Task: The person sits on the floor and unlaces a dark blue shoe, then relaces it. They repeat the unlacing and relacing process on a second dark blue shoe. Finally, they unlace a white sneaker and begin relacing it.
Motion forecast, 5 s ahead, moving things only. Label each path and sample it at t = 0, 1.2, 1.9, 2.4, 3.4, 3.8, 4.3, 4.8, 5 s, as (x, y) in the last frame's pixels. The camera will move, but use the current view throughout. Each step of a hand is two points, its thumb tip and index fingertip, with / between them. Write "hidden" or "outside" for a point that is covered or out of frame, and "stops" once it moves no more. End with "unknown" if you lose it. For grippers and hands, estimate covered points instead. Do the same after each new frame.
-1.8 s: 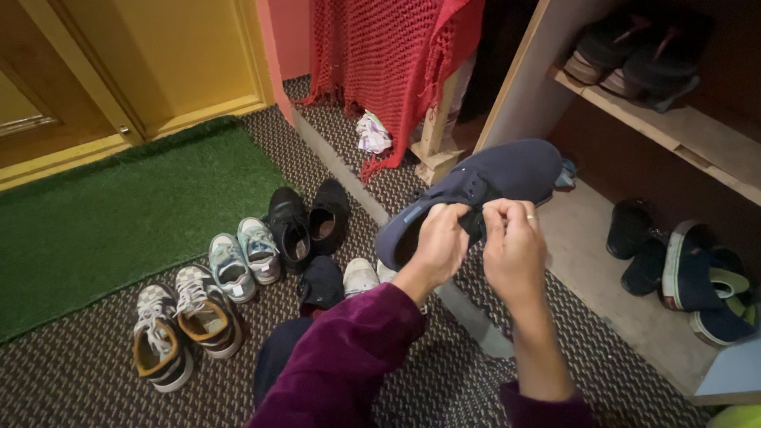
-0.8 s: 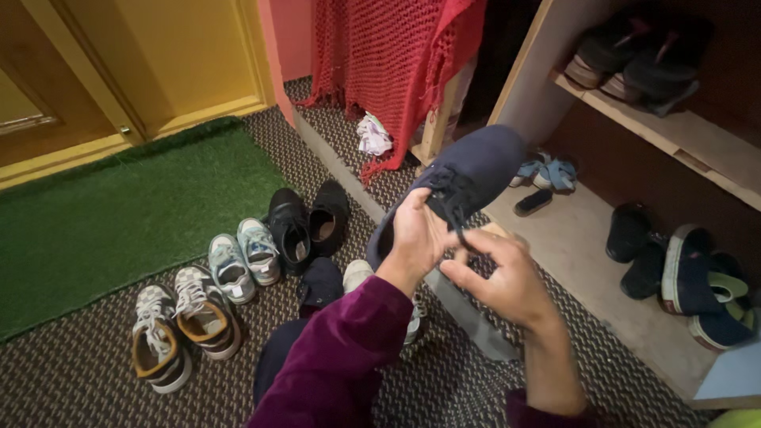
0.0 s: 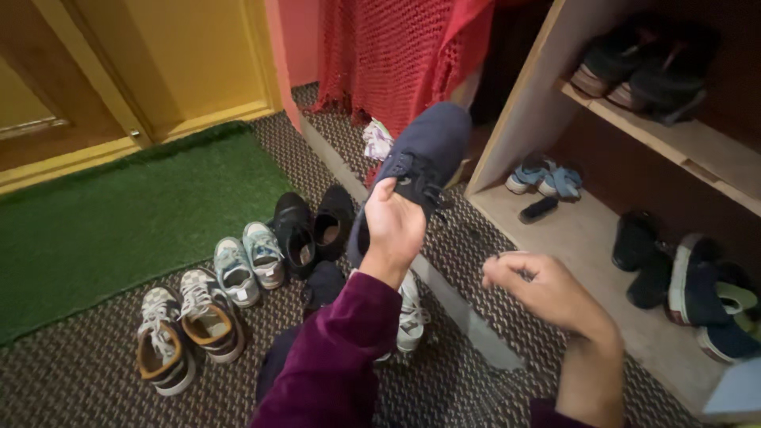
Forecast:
dark blue shoe: (413, 176) (471, 198) (455, 213) (455, 201) (463, 206) (465, 220) (464, 203) (458, 205) (451, 195)
dark shoelace: (428, 190) (473, 213) (475, 205) (455, 177) (499, 187) (462, 183) (465, 203) (463, 210) (459, 214)
left hand: (392, 174)/(416, 146) (451, 203)/(481, 199) (457, 215)/(491, 210) (435, 192)/(468, 176) (456, 202)/(489, 192) (461, 209)/(487, 197) (453, 206)/(481, 203) (441, 202)/(467, 194) (429, 192)/(462, 179)
right hand: (487, 268)/(486, 284) (492, 233)/(479, 210) (479, 194)/(482, 189) (485, 180)/(484, 167) (544, 170)/(540, 176) (499, 177)/(488, 149) (468, 219)/(477, 205) (470, 221)/(467, 228) (479, 237)/(480, 257)

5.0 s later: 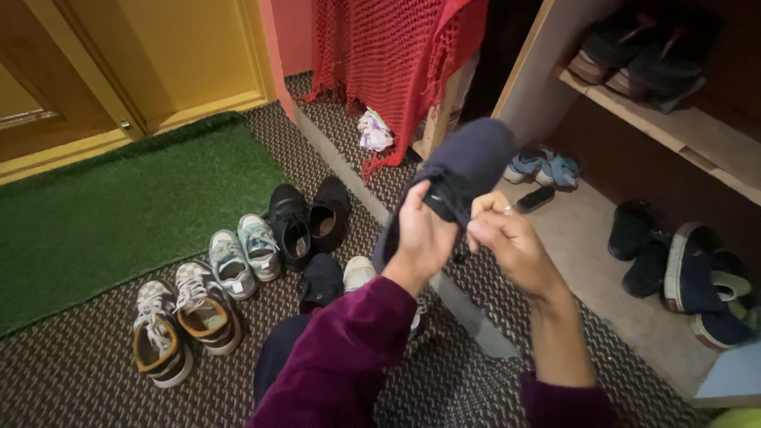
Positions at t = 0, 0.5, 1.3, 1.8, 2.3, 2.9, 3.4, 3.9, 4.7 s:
dark blue shoe: (446, 187) (410, 169) (463, 194) (470, 202) (461, 197) (466, 201) (460, 201) (450, 189) (453, 195)
dark shoelace: (454, 206) (425, 179) (489, 214) (487, 182) (474, 197) (504, 221) (491, 184) (464, 185) (491, 165)
left hand: (424, 184)/(457, 170) (384, 164)/(411, 141) (466, 203)/(490, 198) (471, 207)/(491, 199) (459, 197)/(477, 196) (472, 202)/(488, 196) (466, 205)/(475, 199) (459, 198)/(462, 180) (438, 185)/(462, 175)
right hand: (475, 229)/(476, 249) (544, 212)/(536, 238) (501, 188)/(499, 196) (509, 179)/(502, 153) (474, 210)/(482, 205) (528, 168)/(522, 177) (513, 176)/(504, 188) (489, 190)/(496, 182) (540, 159)/(538, 150)

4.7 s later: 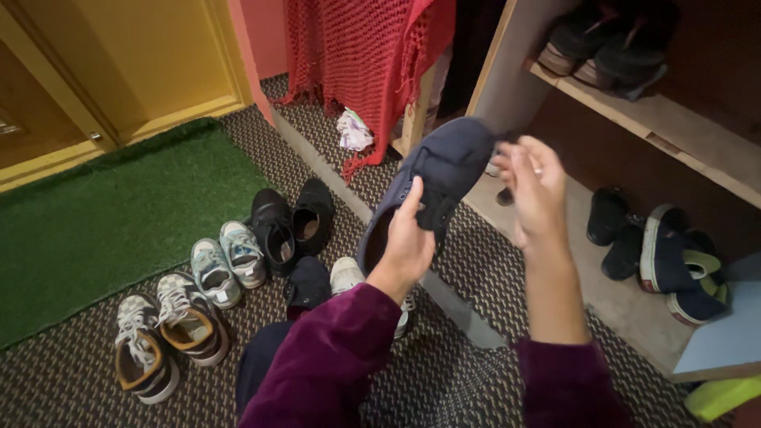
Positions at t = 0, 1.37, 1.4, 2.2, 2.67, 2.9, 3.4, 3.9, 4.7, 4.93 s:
dark blue shoe: (430, 188) (393, 167) (387, 167) (402, 169) (412, 195) (424, 189) (423, 185) (424, 183) (414, 209) (409, 185)
dark shoelace: (466, 157) (439, 223) (418, 206) (425, 206) (440, 162) (467, 113) (435, 179) (426, 127) (408, 171) (431, 154)
left hand: (415, 179)/(438, 168) (353, 160)/(381, 139) (349, 160)/(377, 139) (391, 174)/(423, 164) (419, 187)/(440, 180) (418, 183)/(443, 173) (398, 176)/(437, 165) (422, 178)/(438, 166) (457, 226)/(456, 219) (435, 214)/(429, 189)
right hand: (513, 148)/(512, 140) (497, 248)/(491, 277) (521, 251)/(507, 284) (423, 190)/(433, 181) (464, 134)/(451, 141) (513, 93)/(485, 68) (436, 193)/(448, 183) (461, 99)/(456, 107) (415, 148)/(414, 157) (447, 124)/(443, 134)

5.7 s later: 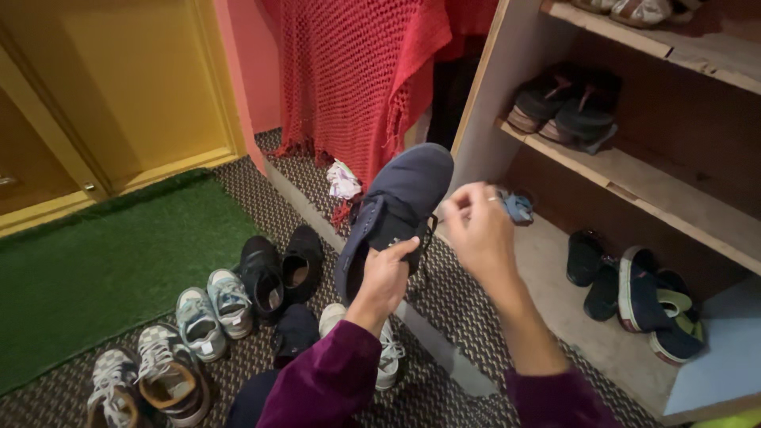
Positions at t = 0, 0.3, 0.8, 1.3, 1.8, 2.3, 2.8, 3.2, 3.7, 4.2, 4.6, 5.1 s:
dark blue shoe: (395, 216) (396, 218) (402, 218) (401, 216) (370, 215) (373, 222) (398, 232) (399, 235) (385, 221) (387, 223) (381, 219) (364, 227)
dark shoelace: (430, 222) (414, 223) (407, 211) (408, 224) (474, 234) (403, 228) (414, 236) (415, 234) (434, 237) (412, 249) (394, 269) (496, 294)
left hand: (414, 239)/(411, 226) (416, 241)/(422, 223) (417, 240)/(416, 221) (397, 225)/(413, 218) (331, 215)/(362, 196) (340, 213)/(366, 196) (389, 226)/(423, 220) (396, 229)/(418, 218) (347, 214)/(381, 194) (373, 213)/(399, 203) (377, 215)/(397, 207) (367, 215)/(378, 201)
right hand: (447, 206)/(455, 200) (405, 224)/(416, 218) (457, 198)/(447, 203) (425, 226)/(422, 237) (609, 238)/(582, 269) (506, 226)/(521, 213) (406, 224)/(413, 223) (407, 222)/(411, 217) (465, 230)/(463, 227) (407, 253)/(417, 255) (400, 282)/(407, 287) (516, 230)/(515, 246)

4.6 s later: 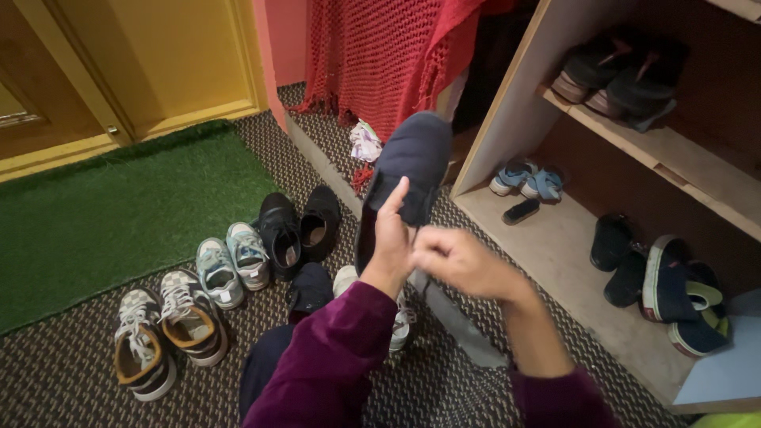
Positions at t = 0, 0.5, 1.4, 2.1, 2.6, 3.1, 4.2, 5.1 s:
dark blue shoe: (404, 184) (386, 191) (439, 215) (420, 208) (405, 202) (419, 213) (410, 216) (291, 274)
dark shoelace: (416, 238) (530, 273) (480, 162) (461, 219) (427, 240) (490, 203) (415, 200) (281, 273)
left hand: (401, 179)/(423, 172) (390, 179)/(402, 165) (458, 211)/(462, 204) (411, 198)/(419, 202) (395, 192)/(403, 195) (407, 201)/(424, 194) (367, 199)/(415, 186) (264, 272)/(276, 261)
right hand: (422, 252)/(428, 258) (562, 206)/(557, 223) outside (477, 227)/(490, 240) (428, 243)/(420, 245) (548, 159)/(548, 179) (442, 201)/(438, 195) (310, 296)/(318, 273)

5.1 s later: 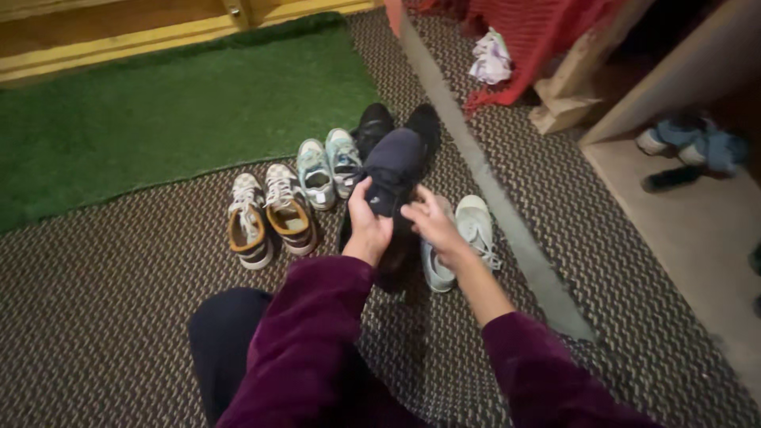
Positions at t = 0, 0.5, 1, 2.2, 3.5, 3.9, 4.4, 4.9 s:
dark blue shoe: (388, 184) (345, 200) (339, 197) (339, 224) (303, 179) stops
dark blue shoe: (402, 252) (398, 218) (398, 222) (384, 224) (367, 206) stops
dark shoelace: (383, 181) (354, 207) (352, 204) (347, 216) hidden hidden hidden hidden
left hand: (366, 175)/(379, 166) (342, 202)/(348, 199) (334, 193)/(348, 186) (373, 242)/(361, 236) (282, 184)/(279, 180) (274, 181)/(274, 182) (321, 178)/(324, 173) (266, 196)/(266, 193)
right hand: (407, 211)/(416, 189) (386, 244)/(412, 229) (400, 261)/(417, 244) (371, 253)/(396, 234) (309, 218)/(306, 207) (304, 205)/(301, 193) (332, 175)/(330, 153) (289, 220)/(287, 212)

